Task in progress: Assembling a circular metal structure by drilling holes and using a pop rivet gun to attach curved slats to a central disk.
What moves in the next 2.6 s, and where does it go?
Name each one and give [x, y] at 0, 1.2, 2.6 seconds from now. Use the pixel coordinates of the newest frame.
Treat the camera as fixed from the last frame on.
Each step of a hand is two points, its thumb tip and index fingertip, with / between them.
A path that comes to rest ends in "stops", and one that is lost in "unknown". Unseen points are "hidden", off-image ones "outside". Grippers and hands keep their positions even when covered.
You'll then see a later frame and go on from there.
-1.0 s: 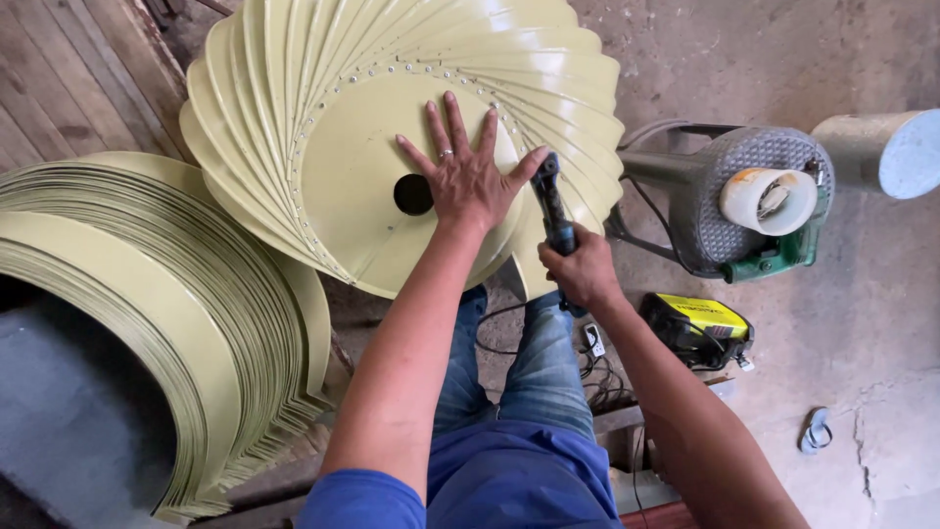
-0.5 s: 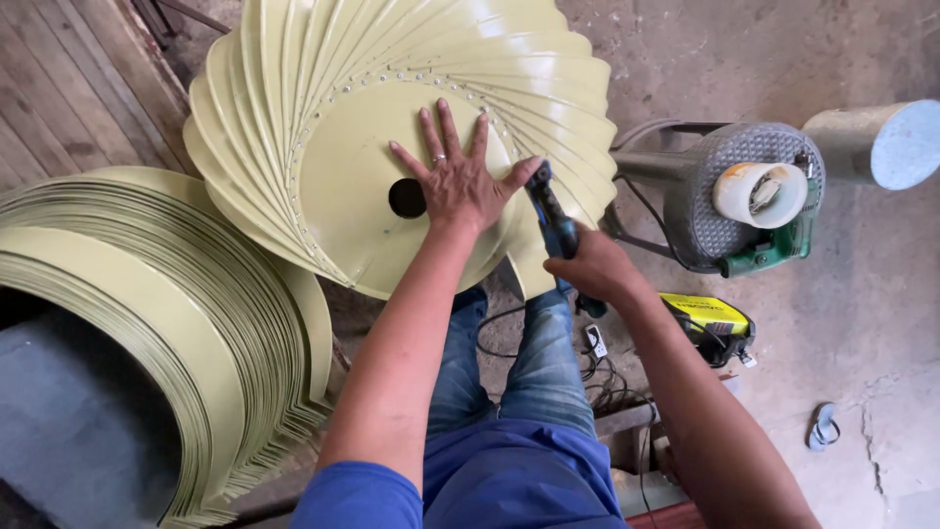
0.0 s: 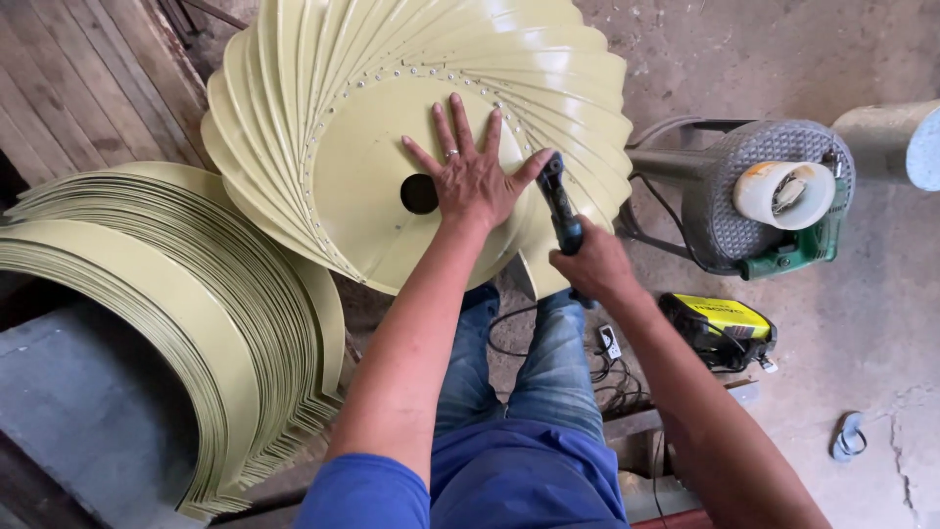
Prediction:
blue pop rivet gun: [566, 225] [693, 287] [688, 258]
left hand: [548, 158]/[491, 104] [533, 173]/[485, 109] [684, 297]/[656, 277]
right hand: [551, 248]/[568, 227] [682, 309]/[676, 305] [724, 197]/[722, 194]

